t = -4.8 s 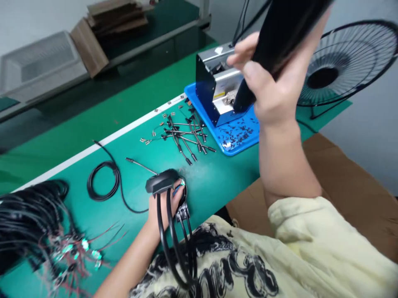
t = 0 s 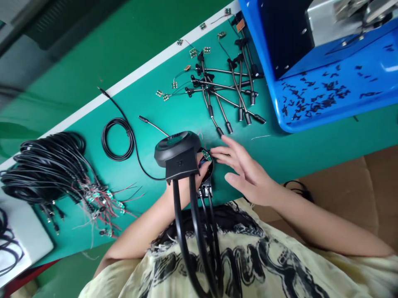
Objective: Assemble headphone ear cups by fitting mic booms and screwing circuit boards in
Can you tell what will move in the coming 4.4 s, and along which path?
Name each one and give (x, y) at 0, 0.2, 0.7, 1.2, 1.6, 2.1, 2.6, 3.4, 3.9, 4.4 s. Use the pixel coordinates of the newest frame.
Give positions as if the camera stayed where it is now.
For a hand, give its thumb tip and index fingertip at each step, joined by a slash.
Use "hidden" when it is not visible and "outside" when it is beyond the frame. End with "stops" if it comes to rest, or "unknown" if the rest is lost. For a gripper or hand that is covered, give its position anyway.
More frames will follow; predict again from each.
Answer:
black headphones with blue inner ear cups: (183, 167) (183, 168) (186, 165) (196, 165) (207, 161) (213, 158) (211, 161) (212, 143) (203, 144) (202, 142)
coiled black audio cable: (118, 139) (118, 139) (118, 139) (118, 139) (119, 142) (124, 139) (124, 138) (58, 84) stops
left hand: (208, 162)/(204, 155) (207, 162)/(204, 155) (208, 163)/(202, 155) (177, 184)/(174, 170) (170, 193)/(174, 184) (167, 187)/(168, 178) (172, 188)/(173, 181) (190, 161)/(189, 136) stops
right hand: (224, 177)/(223, 137) (221, 183)/(224, 139) (220, 180)/(221, 137) (211, 170)/(212, 163) (200, 183)/(191, 177) (196, 178)/(191, 172) (196, 186)/(186, 179) unknown

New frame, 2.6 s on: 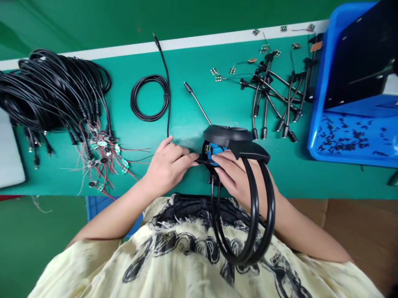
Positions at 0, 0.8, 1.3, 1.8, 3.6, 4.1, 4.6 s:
black headphones with blue inner ear cups: (230, 155) (239, 139) (228, 137) (226, 135) outside stops
black headphones with blue inner ear cups: hidden hidden hidden hidden outside hidden (201, 164)
coiled black audio cable: (150, 98) outside stops
left hand: (194, 163)/(197, 157) (221, 145)/(239, 120) (219, 151)/(233, 118) (218, 148)/(234, 118) outside outside (176, 181)/(191, 152)

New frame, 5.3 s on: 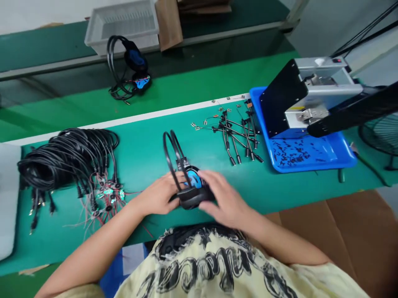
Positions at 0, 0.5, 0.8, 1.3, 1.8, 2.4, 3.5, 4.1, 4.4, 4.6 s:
black headphones with blue inner ear cups: (188, 178) (191, 178) (190, 174) (190, 177) (189, 179) (175, 177) (189, 178) (195, 172) stops
mic boom with small circuit board: hidden (238, 138) (208, 141) (195, 143) (197, 142) (196, 142) (204, 156) (208, 156) (209, 155) (215, 146)
left hand: (180, 197)/(193, 188) (181, 188)/(189, 185) (177, 160)/(186, 155) (193, 175)/(190, 172) (185, 176)/(183, 174) (169, 195)/(177, 186) (189, 188)/(188, 185) (168, 184)/(162, 194) (151, 169)/(152, 168) (188, 171)/(191, 165)
right hand: (202, 194)/(204, 168) (240, 141)/(238, 137) (211, 152)/(203, 152) (204, 152)/(193, 153) (204, 151)/(196, 151) (204, 153)/(196, 152) (217, 173)/(204, 172) (219, 175)/(205, 171) (222, 174)/(206, 170) (227, 162)/(210, 155)

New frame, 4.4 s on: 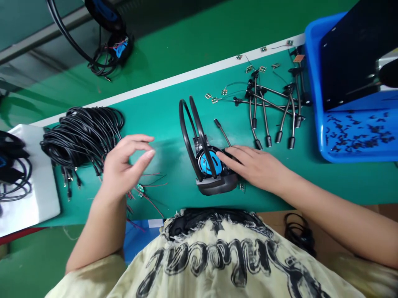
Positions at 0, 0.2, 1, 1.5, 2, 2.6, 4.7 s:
black headphones with blue inner ear cups: (208, 156) (208, 156) (207, 156) (206, 157) (206, 156) (204, 156) (195, 155)
mic boom with small circuit board: (225, 137) (236, 125) (208, 115) stops
left hand: (154, 155)/(155, 153) (197, 158)/(201, 150) (221, 150)/(221, 149) (228, 161)/(232, 146) (214, 162)/(222, 156) (218, 166)/(219, 160) (216, 165)/(219, 164)
right hand: (241, 160)/(221, 155) (251, 147)/(227, 138) (232, 152)/(227, 147) (235, 153)/(226, 146) (230, 155)/(220, 150) (225, 159)/(219, 159) unknown

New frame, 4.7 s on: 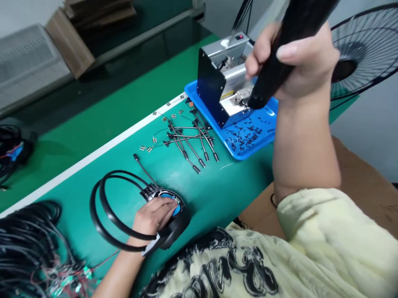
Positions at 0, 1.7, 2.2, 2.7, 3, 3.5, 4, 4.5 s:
black electric screwdriver: hidden (206, 157) (208, 146) (210, 134) (212, 126) stops
black headphones with blue inner ear cups: (149, 211) (158, 209) (160, 207) (162, 205) (162, 207) (157, 229) (163, 222) (164, 219)
mic boom with small circuit board: (146, 171) (145, 176) (144, 175) (145, 175) (142, 173) (183, 157) (247, 203) (201, 209)
left hand: (173, 208)/(177, 205) (176, 210)/(177, 208) (174, 212)/(177, 204) (176, 210)/(179, 204) (176, 213)/(172, 209) (173, 227)/(176, 213) (180, 229)/(183, 220) (180, 232)/(186, 216)

